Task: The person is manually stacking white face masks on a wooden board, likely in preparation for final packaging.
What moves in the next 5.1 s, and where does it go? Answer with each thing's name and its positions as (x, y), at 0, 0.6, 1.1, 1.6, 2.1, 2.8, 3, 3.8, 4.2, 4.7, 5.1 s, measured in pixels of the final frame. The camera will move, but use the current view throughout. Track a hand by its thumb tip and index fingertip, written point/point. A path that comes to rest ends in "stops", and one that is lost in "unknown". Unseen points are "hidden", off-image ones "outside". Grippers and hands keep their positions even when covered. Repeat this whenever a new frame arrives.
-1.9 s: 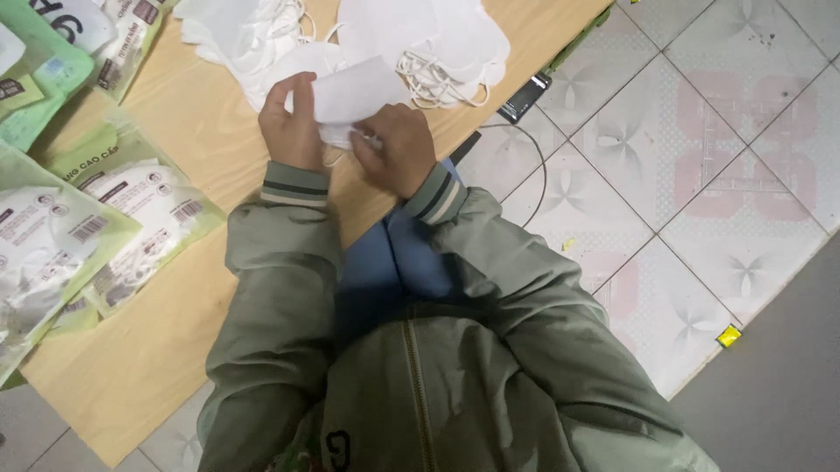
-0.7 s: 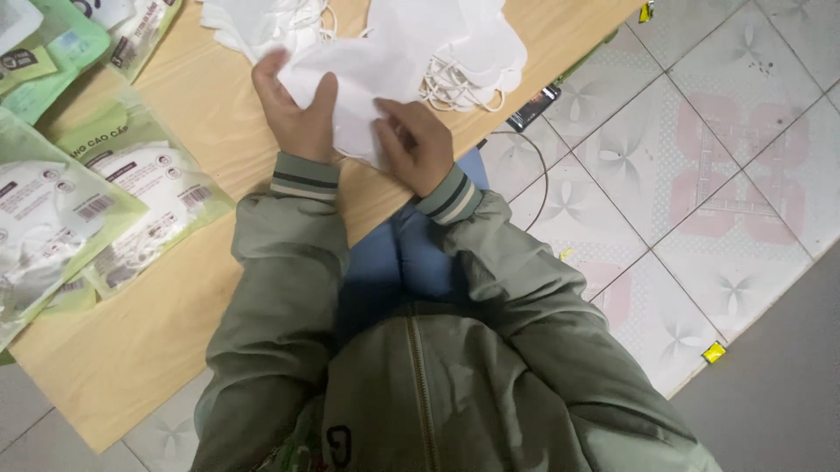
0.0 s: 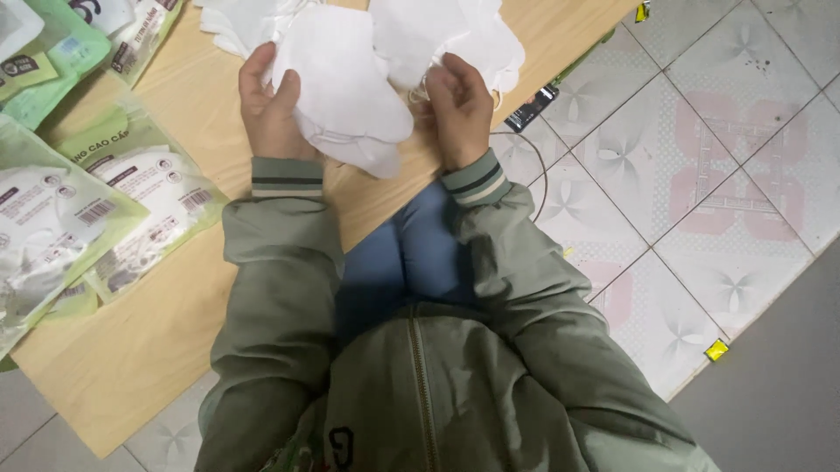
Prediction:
stack of white face masks: (352, 121) (358, 125) (361, 130) (367, 126) (368, 129) stops
white face mask: (341, 76) (355, 105) hidden hidden hidden hidden hidden hidden hidden hidden hidden
white face mask: (420, 33) (443, 24) (356, 98) (368, 106) (368, 111) hidden hidden hidden hidden hidden hidden
white face mask: hidden hidden (474, 16) (460, 18) (430, 37) (378, 107) (377, 111) (367, 119) (373, 118) (375, 122) hidden
white face mask: hidden hidden hidden hidden hidden (459, 16) (459, 16) (459, 16) (459, 16) (446, 18) (360, 110)
left hand: (295, 82)/(268, 46) (306, 99)/(315, 79) (320, 98)/(303, 65) (328, 103)/(328, 79) (314, 80)/(327, 80) (326, 93)/(326, 87) (325, 94)/(328, 86) (308, 89)/(323, 72) (332, 103)/(330, 77) (330, 104)/(339, 91) (331, 98)/(333, 88)
right hand: (432, 81)/(444, 58) (471, 41)/(471, 33) (412, 109)/(410, 97) (484, 45)/(481, 38) (439, 93)/(463, 87) (436, 114)/(446, 79) (426, 117)/(437, 77) (406, 94)/(406, 88) (462, 42)/(462, 12) (484, 20)/(488, 11) (383, 157)/(382, 147)

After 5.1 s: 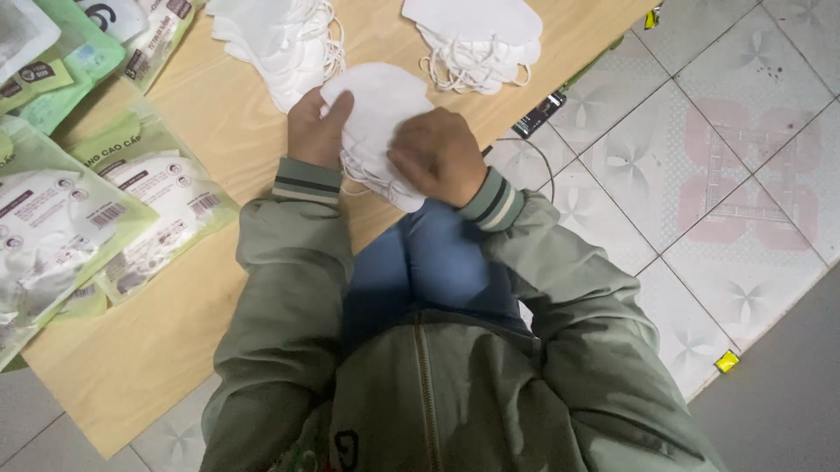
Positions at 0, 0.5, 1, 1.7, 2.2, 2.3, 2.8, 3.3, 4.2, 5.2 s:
stack of white face masks: (381, 136) (391, 138) (391, 141) (395, 139) (392, 140) (385, 145) (396, 140) stops
white face mask: (375, 111) (394, 118) (393, 119) hidden hidden hidden hidden hidden hidden hidden
white face mask: (475, 20) (461, 19) (465, 30) (397, 118) (391, 119) hidden hidden hidden hidden hidden
white face mask: hidden hidden hidden (457, 18) (449, 25) (387, 84) (397, 116) (398, 119) hidden hidden
white face mask: hidden hidden hidden hidden hidden (471, 22) (471, 22) (464, 21) (394, 109) (395, 115)
white face mask: hidden hidden hidden hidden hidden hidden hidden hidden (476, 24) (421, 45)
left hand: (345, 100)/(347, 89) (353, 113)/(354, 88) (340, 84)/(354, 87) (350, 110)/(357, 90) (342, 82)/(356, 90) (322, 70)/(356, 93) (353, 111)/(355, 84) (353, 111)/(358, 91) (359, 103)/(354, 86) (345, 83)/(359, 93)
right hand: (396, 158)/(394, 149) (495, 45)/(489, 36) (463, 87)/(462, 62) (491, 40)/(484, 26) (450, 81)/(453, 72) (421, 123)/(424, 117) (495, 54)/(496, 37) (494, 58)/(497, 41) (436, 153)/(428, 143) (462, 98)/(454, 82)

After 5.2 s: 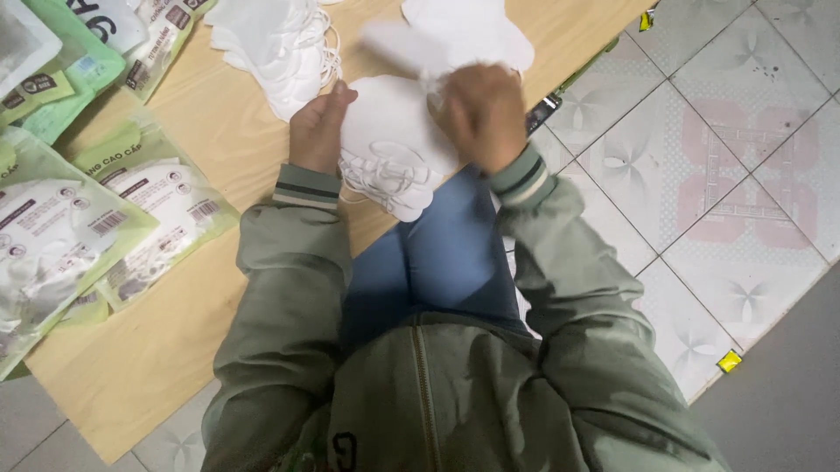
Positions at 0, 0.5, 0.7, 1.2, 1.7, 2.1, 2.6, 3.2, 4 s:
white face mask: (413, 50) (391, 119) (397, 121) hidden hidden hidden hidden hidden hidden
white face mask: (470, 29) (470, 29) (456, 27) (387, 103) (394, 114) (387, 117) hidden hidden hidden
white face mask: hidden hidden hidden (460, 29) (457, 24) (412, 59) (391, 111) (388, 117) hidden
white face mask: hidden hidden hidden hidden hidden (465, 25) (455, 26) (445, 40) (388, 114)
left hand: (339, 89)/(354, 98) (352, 117)/(343, 76) (353, 116)/(358, 97) (333, 79)/(355, 94) (349, 106)/(349, 94) (327, 79)/(350, 109) (344, 101)/(346, 97) (341, 96)/(350, 91) (344, 110)/(312, 65)
right hand: (455, 102)/(447, 86) (486, 65)/(479, 51) (489, 51)/(486, 47) (413, 134)/(412, 121) (485, 67)/(480, 62) (447, 116)/(448, 93) (467, 77)/(471, 47) (446, 121)/(443, 107) (477, 75)/(479, 52)

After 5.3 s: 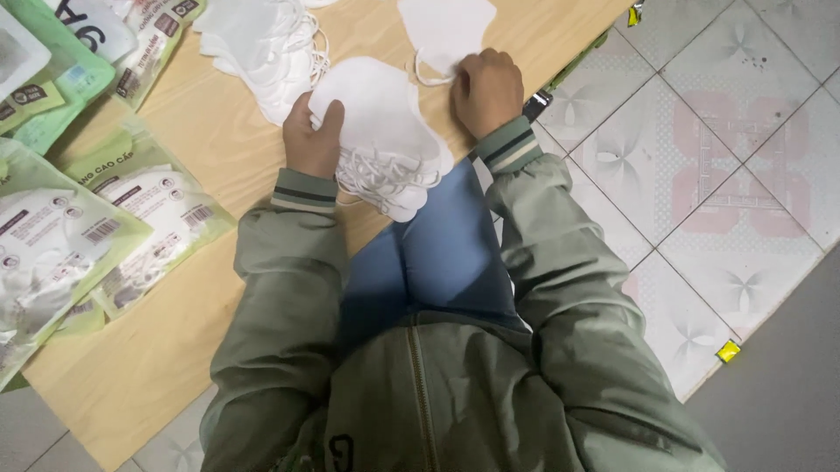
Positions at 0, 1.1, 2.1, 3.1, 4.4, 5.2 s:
stack of white face masks: (381, 136) (393, 86) (450, 32) stops
stack of white face masks: hidden hidden hidden (344, 123) (350, 121) (366, 136)
white face mask: (445, 29) (222, 64) (357, 117) hidden hidden hidden
white face mask: hidden hidden (451, 18) (349, 105) hidden hidden
white face mask: hidden hidden hidden (454, 28) (356, 102) (398, 103)
left hand: (336, 109)/(329, 90) (177, 108)/(163, 83) (333, 118)/(334, 88) (321, 102)/(302, 78) (312, 89)/(306, 87) (331, 107)/(318, 75)
right hand: (463, 75)/(464, 74) (381, 151)/(369, 128) (450, 65)/(456, 42) (365, 170)/(363, 141) (374, 177)/(364, 159) (444, 102)/(440, 86)

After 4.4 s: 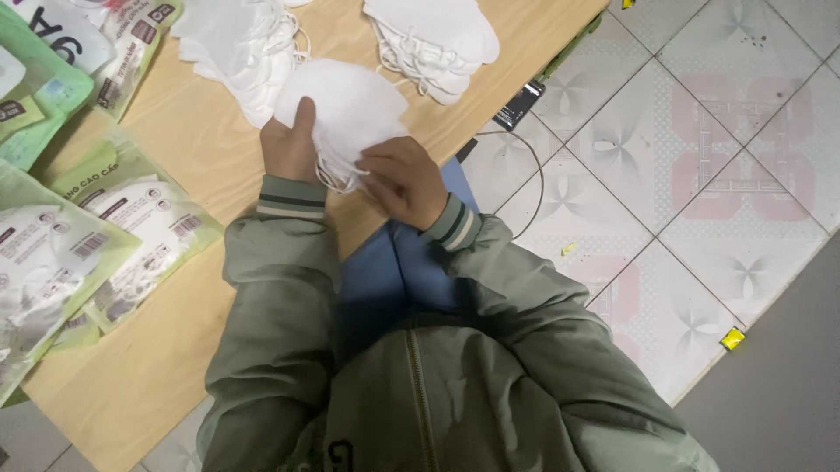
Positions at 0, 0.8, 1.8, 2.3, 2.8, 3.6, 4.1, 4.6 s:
stack of white face masks: (344, 126) (360, 140) (357, 140) (351, 133) (355, 133) (355, 133) (365, 133) (366, 140)
white face mask: (346, 108) (389, 107) (359, 132) hidden hidden hidden hidden hidden
white face mask: hidden hidden (433, 25) (348, 111) (351, 115) hidden hidden hidden
white face mask: hidden hidden hidden hidden (428, 21) (364, 104) (378, 114) (380, 104)
left hand: (305, 95)/(299, 93) (324, 112)/(310, 81) (328, 118)/(339, 103) (305, 90)/(321, 95) (323, 115)/(312, 89) (313, 96)/(313, 93) (318, 106)/(319, 89) (320, 100)/(323, 83)
right hand: (367, 181)/(357, 163) (436, 105)/(431, 89) (451, 47)/(449, 39) (374, 158)/(371, 145) (453, 59)/(459, 21) (367, 162)/(357, 150) (427, 119)/(430, 104) (425, 106)/(427, 90)

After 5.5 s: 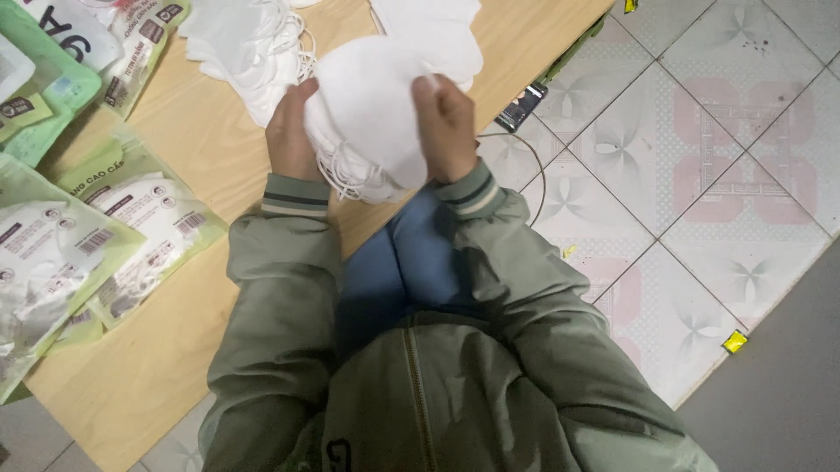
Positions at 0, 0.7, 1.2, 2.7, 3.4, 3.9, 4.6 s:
stack of white face masks: (361, 139) (352, 134) (351, 137) (362, 140) (358, 142) (349, 131) (350, 125)
white face mask: (375, 105) (352, 125) hidden hidden hidden hidden hidden
white face mask: hidden (422, 25) (346, 108) (358, 126) hidden hidden hidden
white face mask: hidden hidden (426, 33) (401, 57) (327, 90) (335, 115) (324, 101)
left hand: (292, 92)/(319, 83) (312, 111)/(300, 86) (289, 88)/(319, 92) (299, 89)/(326, 103) (238, 93)/(318, 70) (305, 97)/(289, 91) (316, 113)/(296, 92)
right hand: (420, 84)/(407, 88) (442, 63)/(440, 51) (380, 152)/(371, 135) (423, 107)/(423, 93) (383, 160)/(375, 141) (394, 124)/(390, 107) (423, 80)/(432, 60)

